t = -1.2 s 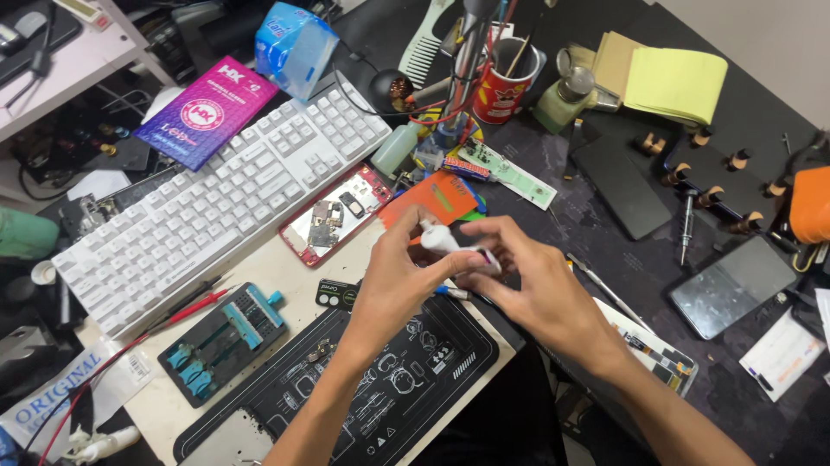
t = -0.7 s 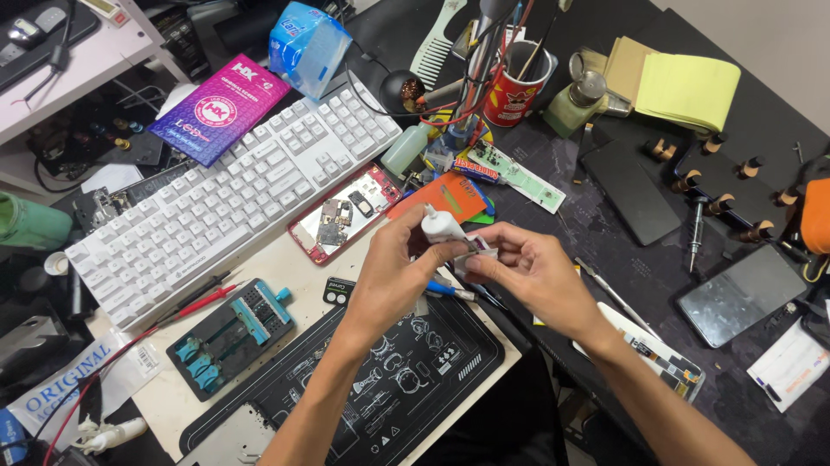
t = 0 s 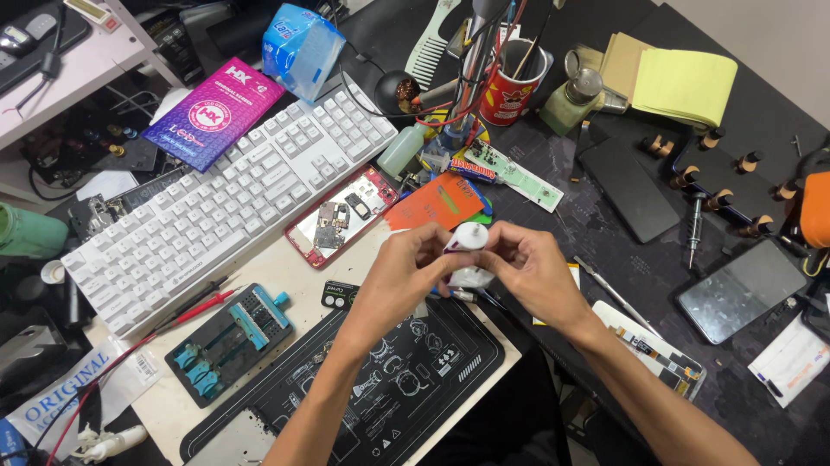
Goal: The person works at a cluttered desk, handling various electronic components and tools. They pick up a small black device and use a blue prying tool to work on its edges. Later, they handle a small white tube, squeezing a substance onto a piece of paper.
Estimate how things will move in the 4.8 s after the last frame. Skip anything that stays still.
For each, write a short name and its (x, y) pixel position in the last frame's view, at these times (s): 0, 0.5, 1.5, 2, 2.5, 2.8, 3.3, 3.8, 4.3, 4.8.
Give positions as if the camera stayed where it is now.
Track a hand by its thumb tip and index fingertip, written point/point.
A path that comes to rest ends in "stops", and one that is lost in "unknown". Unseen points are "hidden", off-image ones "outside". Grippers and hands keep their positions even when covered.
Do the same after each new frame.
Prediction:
white and purple glue tube: (467, 246) (465, 236) (443, 213) (439, 223) (465, 243) (477, 266) (489, 233) (479, 235) (474, 234) (468, 239)
left hand: (472, 260)/(463, 257) (465, 255)/(463, 249) (450, 228)/(459, 224) (440, 224)/(451, 228) (451, 230)/(455, 229) (466, 243)/(461, 257) (471, 244)/(463, 270) (465, 237)/(457, 247) (466, 240)/(469, 250) (466, 244)/(468, 245)
right hand: (476, 254)/(476, 258) (475, 250)/(477, 233) (467, 258)/(474, 232) (476, 263)/(466, 257) (477, 254)/(463, 249) (483, 260)/(476, 253) (482, 251)/(473, 238) (475, 261)/(465, 247) (482, 250)/(478, 244) (486, 251)/(481, 250)

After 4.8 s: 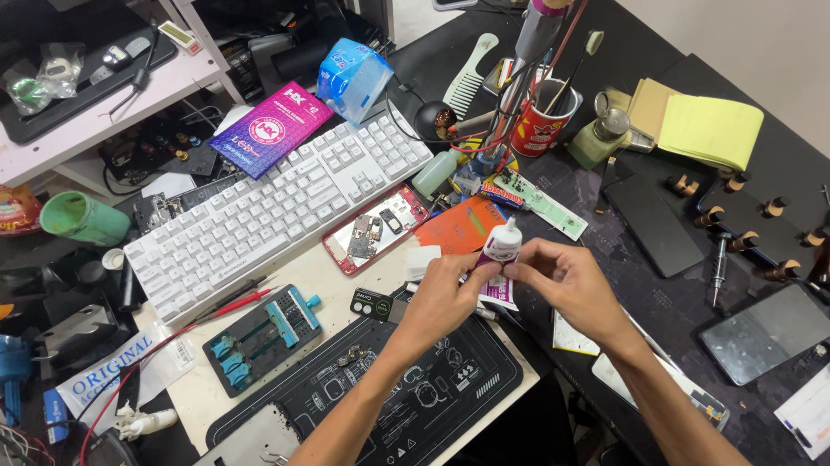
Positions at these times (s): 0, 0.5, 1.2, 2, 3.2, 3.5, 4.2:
white and purple glue tube: (499, 258) (471, 240) (484, 245) (491, 255) (511, 140) stops
blue metal tweezers: hidden hidden (481, 296) (481, 296) (481, 296) (481, 296) (492, 277)
left hand: (494, 265)/(495, 267) (469, 242)/(477, 258) (486, 260)/(494, 253) (485, 267)/(483, 262) (431, 217)/(431, 200) (428, 226)/(426, 216) (464, 258)/(460, 259)
right hand: (512, 274)/(508, 272) (506, 279)/(503, 253) (497, 279)/(510, 251) (503, 280)/(501, 247) (524, 156)/(531, 148) (486, 281)/(488, 273) (497, 246)/(496, 254)

